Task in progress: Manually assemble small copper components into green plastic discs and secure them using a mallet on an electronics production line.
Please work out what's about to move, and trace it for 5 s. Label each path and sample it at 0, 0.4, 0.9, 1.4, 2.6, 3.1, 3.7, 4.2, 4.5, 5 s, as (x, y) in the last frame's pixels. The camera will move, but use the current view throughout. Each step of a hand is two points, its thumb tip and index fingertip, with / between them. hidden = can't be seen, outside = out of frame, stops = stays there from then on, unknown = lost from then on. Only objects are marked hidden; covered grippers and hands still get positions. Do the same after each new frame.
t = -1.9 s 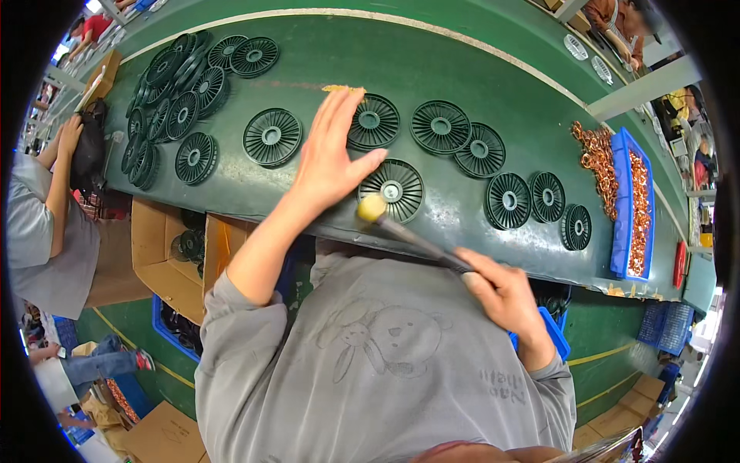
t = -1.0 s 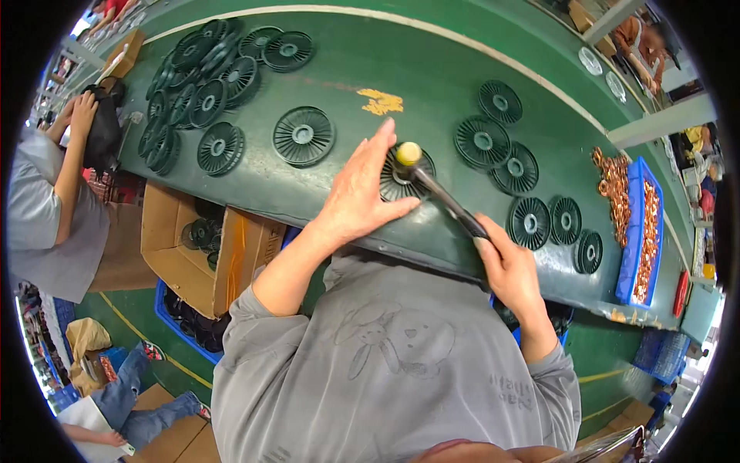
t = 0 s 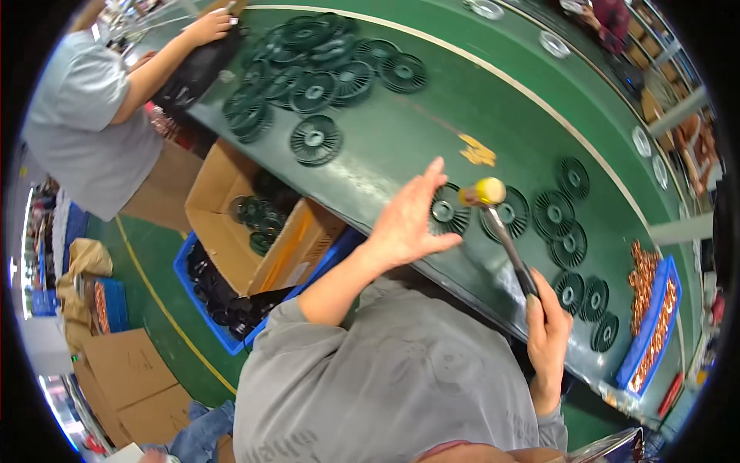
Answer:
yellow-headed mallet: (506, 241) (530, 245) (625, 285) (623, 296) stops
green spoked disc: (572, 178) (572, 178) (572, 178) (572, 178) (572, 178) (577, 176) (256, 204) hidden hidden hidden
green spoked disc: (504, 213) (504, 213) (504, 213) (504, 213) (552, 235) (579, 175) (254, 203) hidden hidden hidden
green spoked disc: (444, 211) (446, 206) (434, 209) (483, 211) (554, 234) (581, 174) (253, 201) hidden hidden hidden
green spoked disc: (554, 214) (554, 214) (554, 214) (554, 214) (549, 239) (576, 177) (255, 208) hidden hidden hidden
green spoked disc: (568, 244) (568, 244) (568, 244) (568, 244) (568, 244) (571, 177) (256, 210) hidden hidden hidden
green spoked disc: (567, 294) (567, 294) (567, 294) (567, 294) (551, 287) (571, 229) (384, 226) hidden hidden hidden
green spoked disc: (594, 299) (594, 299) (594, 299) (594, 299) (548, 290) (571, 231) (388, 232) hidden hidden hidden
green spoked disc: (605, 332) (605, 332) (605, 332) (605, 329) (556, 328) (570, 267) (391, 285) hidden hidden hidden
pile of green spoked discs: (324, 58) (324, 58) (324, 58) (324, 58) (324, 58) (324, 58) (324, 58) (324, 58) (324, 58) (341, 76)
left hand: (453, 240)/(436, 157) (452, 231)/(447, 174) (432, 221)/(432, 161) (487, 213)/(480, 191) (555, 246)/(563, 217) (586, 180)/(582, 159) (263, 206)/(229, 206) (272, 177)/(249, 164) (351, 29)/(331, 20) (341, 23)/(325, 21)
right hand: (529, 298)/(534, 273) (551, 298)/(557, 277) (609, 324)/(621, 313) (594, 324)/(609, 307) (529, 316)/(568, 255) (552, 249)/(586, 207) (381, 256)/(387, 178) (342, 226)/(337, 215) (459, 188)/(454, 183) (450, 101)/(451, 85)

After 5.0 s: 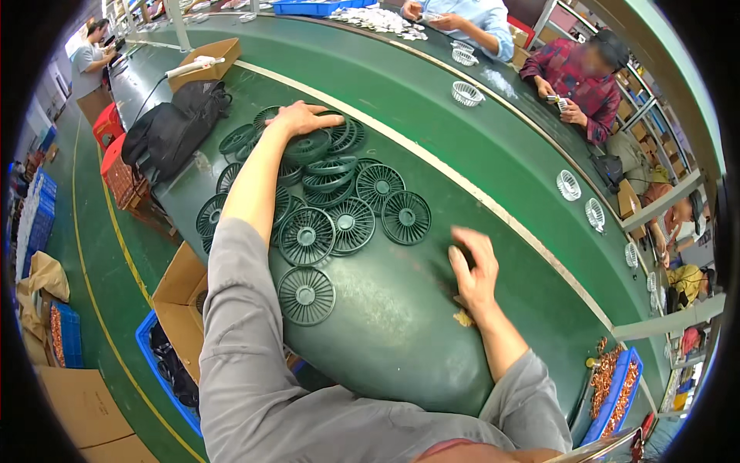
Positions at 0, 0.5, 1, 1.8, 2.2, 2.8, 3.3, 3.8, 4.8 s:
green spoked disc: (305, 295) (407, 347) (508, 365) (508, 365) (508, 365) (516, 377) (517, 397) (503, 437) (518, 418)
green spoked disc: hidden hidden (376, 352) (403, 319) (438, 345) stops
pile of green spoked discs: (330, 179) (418, 255) (414, 275) (496, 319) stops
copper ring: hidden hidden hidden (589, 390) (575, 407) (533, 414) (516, 401) (511, 441) (530, 429)
left hand: (341, 122)/(321, 109) (468, 234)/(454, 200) (450, 246)/(464, 209) (404, 327)/(422, 298) (507, 379)/(525, 343) (525, 367)/(514, 369) (524, 399)/(527, 381) (513, 444)/(516, 415) (519, 425)/(529, 400)
right hand: (450, 253)/(454, 235) (475, 273)/(477, 242) (551, 348)/(556, 338) (583, 393)/(587, 391) (568, 412)/(573, 410) (525, 419)/(537, 421) (510, 411)/(519, 408) (503, 447)/(525, 433) (522, 433)/(532, 438)

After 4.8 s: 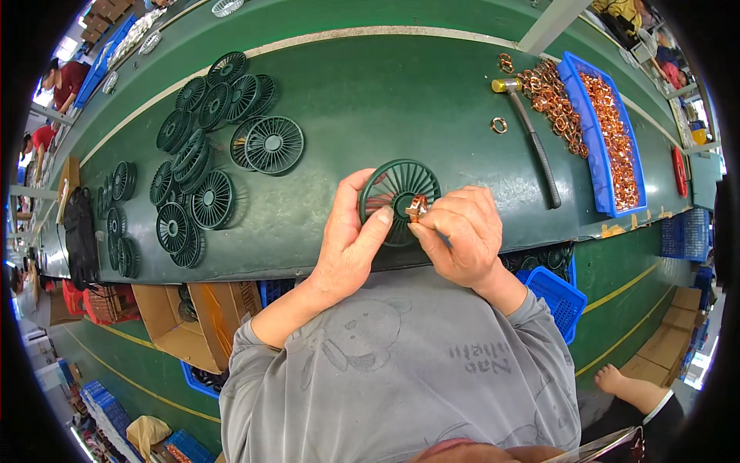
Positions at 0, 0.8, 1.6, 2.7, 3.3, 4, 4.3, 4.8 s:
green spoked disc: (401, 204) (392, 183) (400, 208) (421, 173) stops
green spoked disc: (274, 144) (274, 144) (274, 144) (274, 144) (290, 168) (379, 186) (378, 204) (400, 225)
copper ring: (416, 208) (397, 184) (406, 216) hidden hidden hidden hidden hidden
copper ring: (498, 125) (498, 125) (498, 125) (495, 123) (457, 160) (379, 194) (373, 204) (401, 233)
left hand: (388, 212)/(382, 174) (394, 210)/(369, 186) (402, 221)/(398, 193) (301, 159)/(265, 113) (299, 161)/(273, 164) (366, 191)/(360, 176) (362, 195)/(367, 177) (396, 240)/(384, 199)
right hand: (412, 221)/(428, 220) (395, 194)/(405, 191) (416, 221)/(421, 185) (492, 125)/(503, 129) (458, 176)/(461, 167) (383, 210)/(390, 204) (388, 210)/(397, 183) (424, 222)/(414, 185)

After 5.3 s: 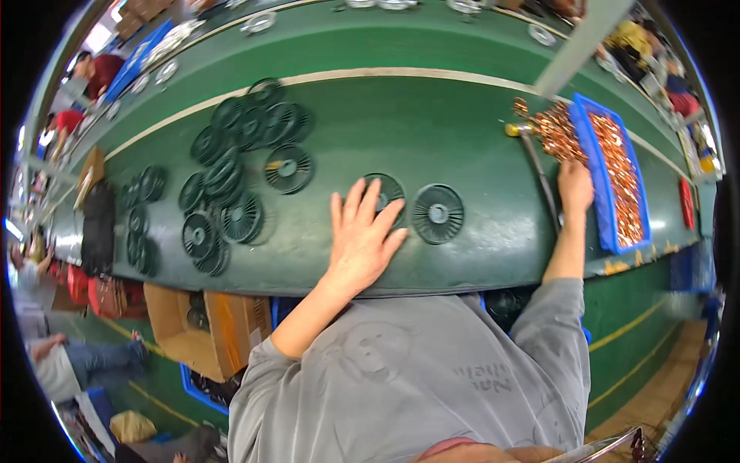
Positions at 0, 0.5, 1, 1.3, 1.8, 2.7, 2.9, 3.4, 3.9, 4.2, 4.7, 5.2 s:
green spoked disc: (288, 169) (280, 174) (378, 202) (388, 204) (389, 239) (381, 236) (389, 244) (398, 279) (401, 267) (336, 216) (327, 205) (324, 205)
copper ring: hidden (519, 158) (412, 221) (395, 209) (380, 236) (378, 239) (378, 239) (387, 259) (395, 279) (345, 221) hidden hidden
left hand: (395, 230)/(393, 201) (290, 176)/(272, 159) (344, 197)/(361, 191) (376, 223)/(372, 198) (381, 240)/(380, 205) (365, 229)/(359, 203) (371, 233)/(378, 216) (387, 272)/(390, 246) (390, 280)/(386, 249) (341, 233)/(331, 209) (336, 215)/(330, 202) (270, 216)/(235, 188)
right hand: (564, 159)/(569, 169) (522, 169)/(525, 165) (410, 234)/(422, 228) (391, 223)/(402, 219) (385, 258)/(384, 224) (375, 256)/(373, 223) (381, 254)/(392, 235) (393, 293)/(393, 274) (402, 277)/(397, 247) (476, 169)/(484, 147) (542, 142)/(543, 147) (519, 149)/(525, 150)

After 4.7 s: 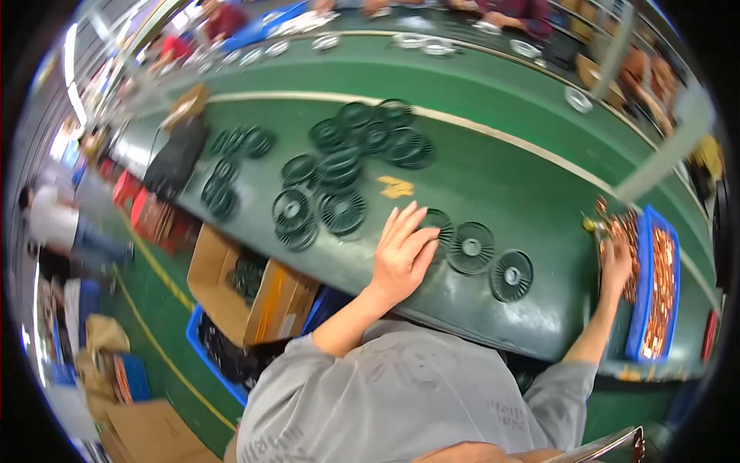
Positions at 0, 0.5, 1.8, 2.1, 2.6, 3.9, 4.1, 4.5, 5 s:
green spoked disc: (342, 211) (342, 211) (416, 251) (447, 259) (439, 262) (432, 250) (460, 268) (452, 272) (405, 226)
copper ring: hidden (584, 248) (459, 285) (450, 266) (445, 266) (438, 259) (463, 278) (459, 278) hidden
copper ring: hidden hidden (581, 235) (581, 235) (581, 235) (581, 235) (581, 235) (581, 235) (573, 249)
left hand: (430, 243)/(430, 230) (363, 221)/(344, 183) (385, 233)/(401, 233) (429, 257)/(432, 246) (424, 256)/(429, 244) (431, 259)/(425, 223) (458, 280)/(458, 243) (451, 280)/(451, 250) (389, 234)/(378, 202)
right hand: (606, 239)/(606, 244) (586, 240)/(590, 242) (454, 295)/(467, 290) (447, 277)/(455, 274) (444, 281)/(453, 278) (545, 247)/(555, 235) (470, 275)/(478, 249) (474, 271)/(484, 249) (575, 242)/(578, 246)

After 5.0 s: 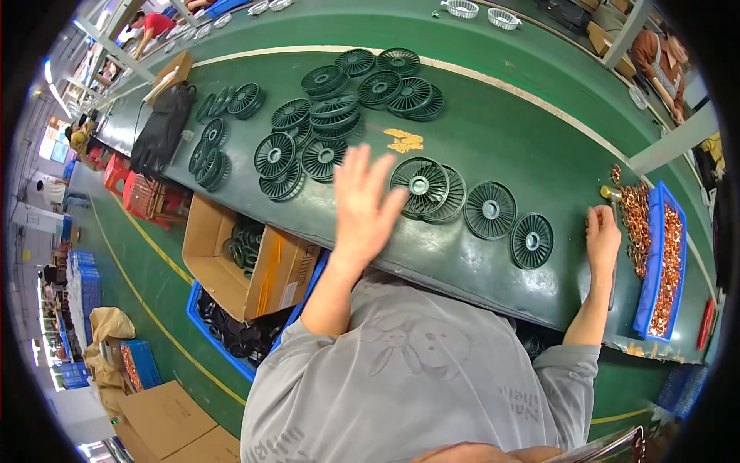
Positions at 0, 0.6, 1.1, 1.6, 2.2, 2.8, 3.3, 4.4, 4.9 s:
green spoked disc: (325, 157) (294, 150) (455, 204) (483, 218) (482, 242) (486, 255) (480, 256) stops
copper ring: (591, 220) (584, 212) (538, 245) (518, 226) (529, 248) (538, 269) (538, 267) stops
left hand: (399, 192)/(387, 157) (309, 146)/(297, 137) (427, 191)/(430, 182) (471, 239)/(467, 217) (479, 242)/(481, 217) (481, 265)/(481, 237) (479, 257)/(479, 236) (477, 261)/(474, 239) (477, 259)/(473, 238)
right hand: (592, 213)/(594, 217) (576, 223)/(580, 216) (515, 254)/(526, 250) (484, 239)/(492, 237) (486, 257)/(496, 231) (490, 270)/(504, 227) unknown

